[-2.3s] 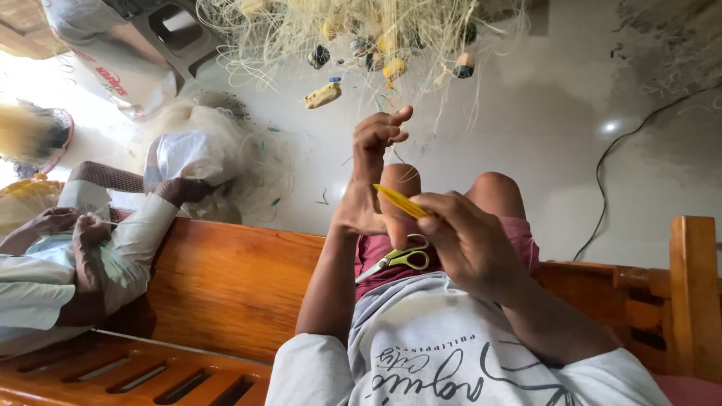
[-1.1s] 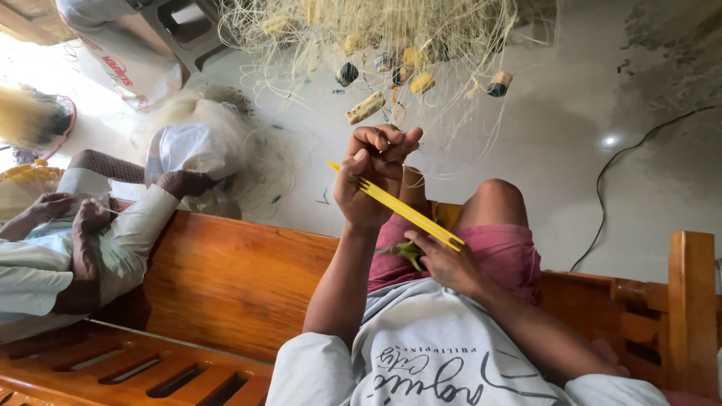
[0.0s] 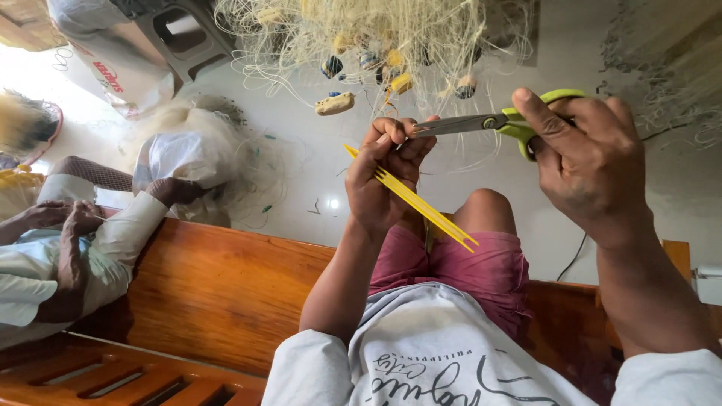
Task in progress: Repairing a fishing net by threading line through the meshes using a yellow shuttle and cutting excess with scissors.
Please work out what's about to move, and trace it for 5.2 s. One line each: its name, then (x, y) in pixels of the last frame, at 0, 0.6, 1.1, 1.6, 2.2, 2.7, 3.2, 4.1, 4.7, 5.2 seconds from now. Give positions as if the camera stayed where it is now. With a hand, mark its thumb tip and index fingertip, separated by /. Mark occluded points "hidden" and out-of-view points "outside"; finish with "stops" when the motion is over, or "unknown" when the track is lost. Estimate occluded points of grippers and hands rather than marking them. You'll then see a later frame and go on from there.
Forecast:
yellow netting shuttle: (411, 198) (411, 200) (406, 197) (377, 186) (381, 181) (410, 192) (413, 197) (477, 198) (483, 205) (489, 197)
green-handled scissors: (502, 122) (501, 124) (509, 125) (409, 280) (393, 270) (472, 251) stops
white nylon net line: (406, 133) (407, 140) (403, 134) (383, 128) (382, 136) (447, 125) (502, 153) (512, 167) (498, 151) (516, 160)
left hand: (390, 141)/(395, 143) (391, 142)/(398, 145) (386, 142)/(393, 145) (346, 132)/(354, 129) (351, 126)/(360, 122) (390, 137)/(402, 131) (389, 152)/(398, 122) (494, 158)/(498, 159) (493, 161)/(498, 157) (494, 156)/(501, 163)
right hand: (546, 119)/(520, 96) (550, 124)/(523, 99) (549, 127)/(529, 102) (433, 289)/(419, 268) (409, 271)/(399, 269) (473, 128)/(464, 128) (579, 151)/(575, 147) (584, 149)/(581, 142) (533, 133)/(572, 106) (543, 138)/(566, 110)

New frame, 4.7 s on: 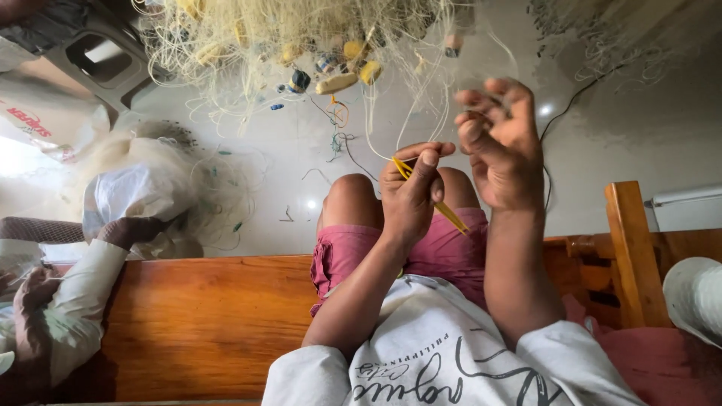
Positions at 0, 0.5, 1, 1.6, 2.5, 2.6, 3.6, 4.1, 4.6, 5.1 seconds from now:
yellow netting shuttle: (432, 197) (435, 190) (434, 188) (434, 177) (445, 179) (449, 183) (363, 104) (384, 95) (387, 218) (403, 189)
long beige net float: (336, 83) (336, 83) (336, 83) (336, 83) (336, 83) (336, 83) (357, 30) (329, 48) (309, 185) (348, 144)
pink and blue net float: (452, 45) (452, 45) (452, 45) (452, 45) (452, 45) (452, 45) (549, 13) (532, 29) (490, 34) (470, 40)
white nylon net line: (434, 141) (452, 148) (455, 141) (455, 137) (462, 132) (478, 128) (563, 105) (579, 92) (556, 112) (529, 101)
left hand: (432, 151)/(437, 145) (430, 148)/(440, 153) (423, 150)/(425, 160) (431, 128)/(437, 123) (445, 131)/(452, 126) (449, 134)/(461, 119) (398, 41)/(387, 58) (355, 18)/(372, 27) (357, 179)/(358, 189) (401, 150)/(412, 144)
right hand: (462, 119)/(495, 83) (472, 122)/(490, 88) (473, 118)/(496, 89) (469, 120)/(495, 95) (491, 117)/(514, 102) (511, 110)/(535, 95) (624, 74)/(662, 50) (650, 63)/(691, 42) (611, 60)/(648, 45) (597, 61)/(625, 42)

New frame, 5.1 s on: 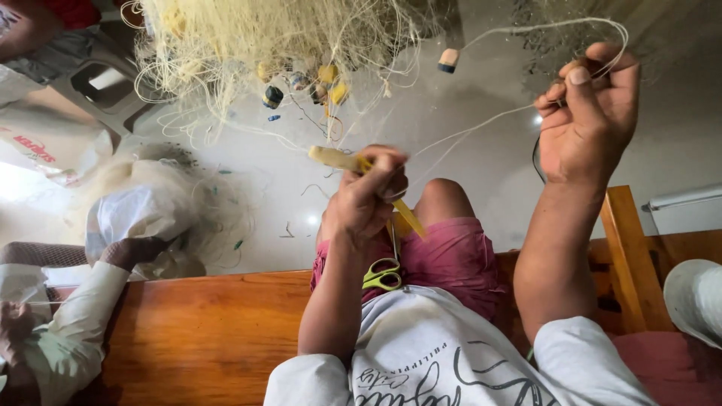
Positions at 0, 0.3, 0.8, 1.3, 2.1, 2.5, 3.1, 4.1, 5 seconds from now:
yellow netting shuttle: (394, 200) (387, 187) (369, 197) (325, 203) (311, 198) (302, 202) (307, 209) (319, 197) (306, 199)
long beige net float: (334, 158) (295, 134) (281, 168) (219, 188) (194, 159) (185, 160) (192, 174) (215, 156) (202, 152)
pink and blue net float: (448, 60) (419, 69) (423, 74) (399, 87) (328, 122) stops
white nylon net line: (508, 113) (471, 120) (448, 146) (362, 146) (298, 146) (299, 155) (303, 159) (320, 152) (310, 156)
left hand: (390, 163)/(401, 157) (325, 148)/(345, 167) (315, 181)/(340, 186) (262, 199)/(292, 200) (284, 152)/(294, 141) (256, 166)/(265, 160) (275, 179)/(282, 172) (282, 168)/(292, 163) (290, 166)/(276, 180)
right hand: (569, 75)/(593, 57) (523, 88)/(540, 72) (479, 91)/(490, 78) (422, 102)/(449, 76) (312, 138)/(297, 140) (309, 119)/(307, 127) (312, 139)/(311, 145) (355, 146)/(355, 146) (391, 282)/(368, 263)

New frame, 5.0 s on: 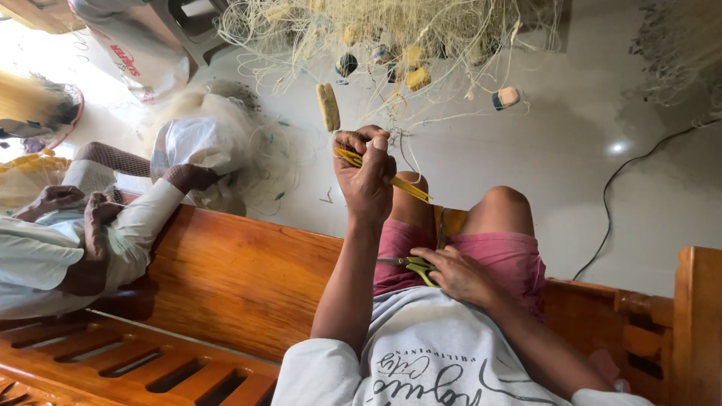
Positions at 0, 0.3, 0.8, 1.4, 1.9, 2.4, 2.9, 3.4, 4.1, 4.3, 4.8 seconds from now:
yellow netting shuttle: (386, 176) (384, 180) (391, 185) (392, 184) (393, 187) (396, 189) (386, 185) (346, 162) (378, 189) stops
green-handled scissors: (413, 263) (452, 248) (461, 166) (461, 157) (464, 156) (468, 157) (471, 148) (446, 150) (421, 83) (408, 82) (437, 97)
long beige net float: (328, 107) (326, 111) (333, 114) (335, 111) (341, 114) (344, 116) (329, 111) (279, 100) (312, 121) (319, 125) (310, 119)
white nylon net line: (403, 133) (402, 137) (401, 142) (401, 140) (401, 142) (405, 146) (398, 139) (351, 111) (380, 133) stops
left hand: (380, 138)/(361, 149) (377, 143)/(360, 154) (386, 147)/(369, 158) (389, 146)/(372, 158) (392, 151)/(375, 163) (393, 154)/(374, 167) (381, 148)/(361, 161) (322, 119)/(315, 148) (356, 150)/(347, 172) (363, 156)/(353, 177) (347, 149)/(342, 168)
right hand: (434, 277)/(416, 252) (463, 256)/(439, 234) (475, 186)/(457, 150) (481, 177)/(461, 141) (486, 178)/(467, 139) (494, 175)/(474, 140) (498, 165)/(478, 128) (447, 176)/(446, 134) (397, 124)/(412, 96) (376, 107)/(399, 84) (392, 131)/(420, 104)

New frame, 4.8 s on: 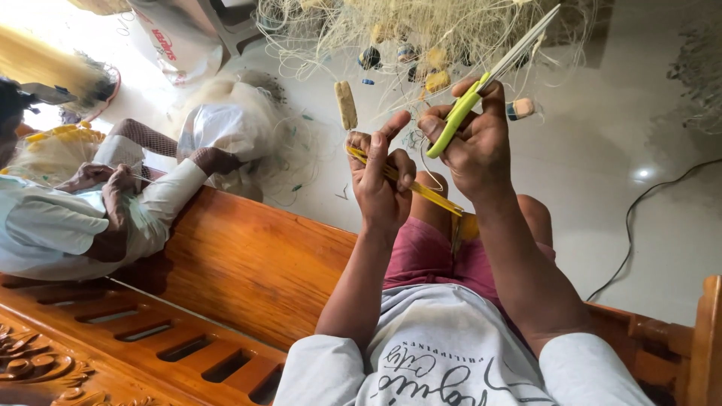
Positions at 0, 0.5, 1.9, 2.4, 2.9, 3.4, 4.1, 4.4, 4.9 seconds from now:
yellow netting shuttle: (407, 183) (415, 168) (427, 182) (425, 182) (420, 187) (403, 190) (425, 198) (431, 200) (416, 189)
green-handled scissors: (478, 88) (518, 90) (465, 178) (468, 173) (520, 122) (440, 68) (451, 113) (446, 120) (463, 113)
long beige net float: (345, 105) (354, 95) (371, 101) (367, 102) (367, 103) (355, 106) (394, 109) (403, 110) (377, 98)
white nylon net line: (415, 124) (439, 125) (445, 126) (443, 125) (438, 133) (419, 137) (423, 142) (427, 148) (430, 147)
left hand: (379, 137)/(371, 156) (397, 128)/(386, 144) (415, 136)/(401, 149) (414, 138)/(400, 148) (405, 144)/(391, 153) (391, 149)/(377, 161) (404, 150)/(428, 156) (412, 148)/(433, 156) (395, 139)/(417, 140)
right hand: (426, 123)/(457, 98) (454, 125)/(483, 95) (459, 205)/(455, 165) (467, 199)/(457, 161) (473, 156)/(494, 112) (409, 109)/(428, 69) (433, 149)/(446, 108) (424, 149)/(440, 111) (436, 147)/(452, 113)

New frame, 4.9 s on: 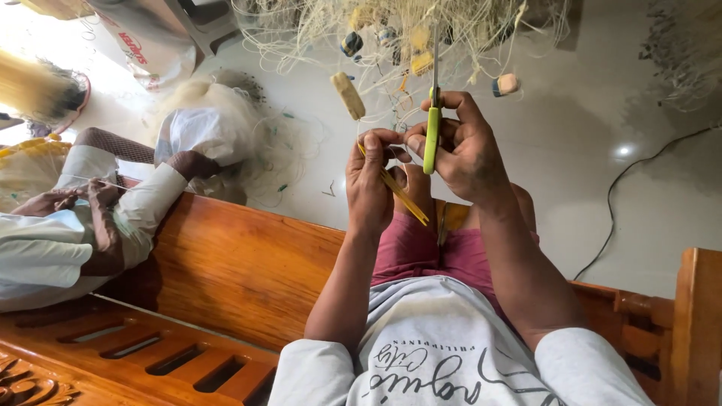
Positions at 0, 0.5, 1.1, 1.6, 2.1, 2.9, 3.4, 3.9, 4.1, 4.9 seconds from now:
yellow netting shuttle: (394, 186) (391, 186) (387, 198) (386, 202) (365, 196) (358, 200) (371, 206) (373, 209) (374, 209) (382, 206)
green-handled scissors: (434, 107) (423, 115) (422, 132) (438, 144) (438, 171) (421, 165) (417, 172) (420, 171) (420, 171) (405, 154)
long beige net float: (347, 96) (338, 108) (345, 125) (342, 128) (298, 130) (299, 128) (324, 138) (332, 141) (333, 141) (340, 132)
white nylon net line: (404, 143) (398, 147) (396, 161) (406, 162) (384, 158) (362, 163) (362, 172) (364, 174) stops
left hand: (368, 137)/(391, 137) (357, 150)/(374, 149) (354, 171)/(372, 175) (352, 176)/(372, 180) (316, 181)/(338, 178) (315, 185)/(334, 186) (341, 194)/(358, 194) (348, 196)/(365, 194) (349, 196)/(366, 194) (356, 185)/(374, 184)
right hand: (410, 143)/(423, 107) (404, 145)/(415, 111) (405, 164)/(412, 125) (419, 165)/(431, 133) (436, 181)/(425, 146) (416, 180)/(411, 140) (412, 181)/(406, 147) (414, 178)/(411, 147) (415, 179)/(412, 148) (382, 186)/(390, 134)

